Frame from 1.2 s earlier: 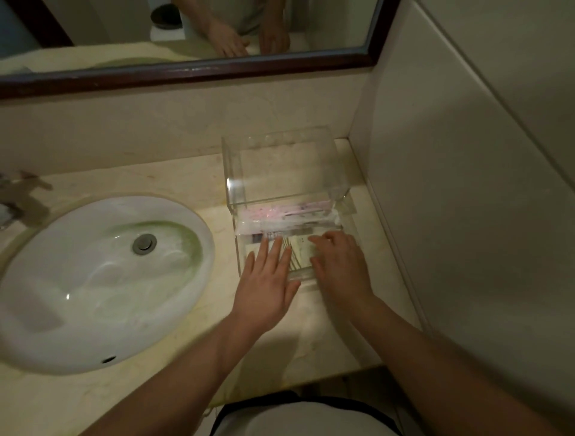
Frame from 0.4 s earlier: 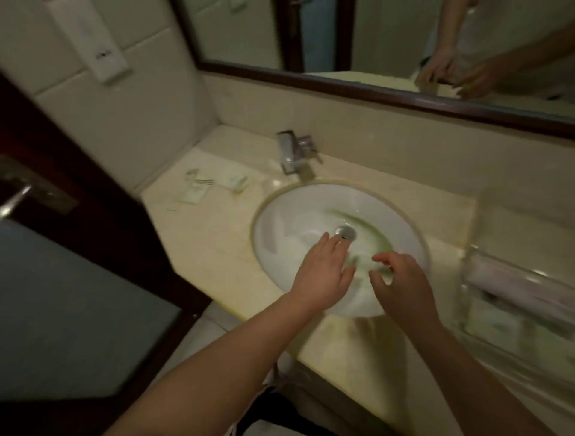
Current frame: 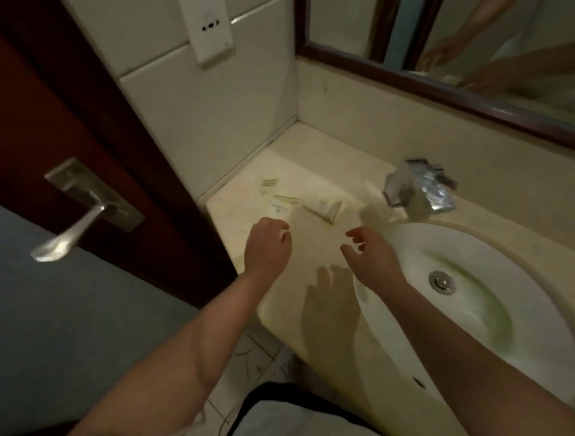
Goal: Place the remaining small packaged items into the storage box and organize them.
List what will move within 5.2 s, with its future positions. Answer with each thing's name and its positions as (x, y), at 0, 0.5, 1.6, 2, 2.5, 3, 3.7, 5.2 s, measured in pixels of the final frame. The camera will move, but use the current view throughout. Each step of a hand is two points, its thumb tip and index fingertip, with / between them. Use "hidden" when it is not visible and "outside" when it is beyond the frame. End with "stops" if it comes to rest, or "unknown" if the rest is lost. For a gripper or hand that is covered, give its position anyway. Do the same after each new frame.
square cream striped packet: (323, 207) (318, 200) (335, 226) (330, 228) (427, 266) outside outside outside
square cream striped packet: (280, 208) (281, 202) (285, 212) (268, 224) (375, 255) outside outside outside
long narrow cream striped packet: (264, 193) (263, 187) (267, 181) (267, 189) (374, 203) outside outside outside
left hand: (284, 234)/(284, 227) (279, 215)/(274, 200) (299, 206)/(291, 195) (275, 215)/(255, 199) (380, 240)/(378, 235) outside outside outside
right hand: (341, 245)/(346, 234) (321, 205)/(334, 197) (346, 231)/(348, 235) (343, 231)/(341, 231) (443, 278)/(437, 268) outside outside outside

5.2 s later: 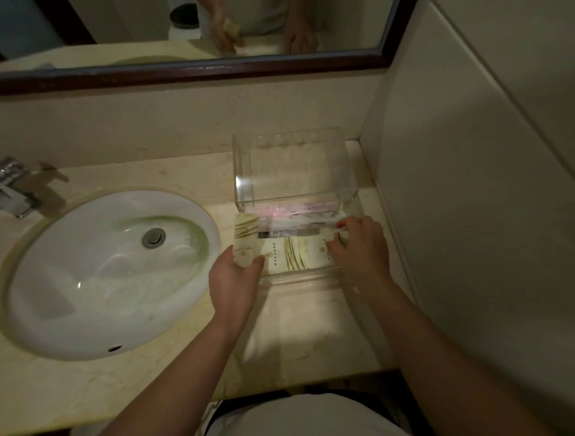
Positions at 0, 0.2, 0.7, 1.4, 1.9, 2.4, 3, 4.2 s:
clear plastic storage box drawer: (298, 241) (298, 241) (298, 241) (298, 241) (298, 241) (299, 245) (297, 223) (292, 176)
long narrow cream striped packet: (245, 239) (273, 242) (283, 236) (294, 229) (290, 229) (281, 210) stops
left hand: (261, 254)/(253, 249) (279, 255)/(271, 255) (266, 217)/(279, 215) (261, 235)/(252, 231) (258, 231)/(241, 227) (245, 252)/(257, 244) (249, 225)/(256, 214) (263, 200)/(243, 192)
right hand: (331, 243)/(339, 228) (321, 250)/(324, 248) (312, 242)/(312, 245) (329, 229)/(338, 224) (331, 229)/(338, 228) (361, 242)/(353, 244) (357, 228)/(352, 222) (329, 195)/(356, 174)

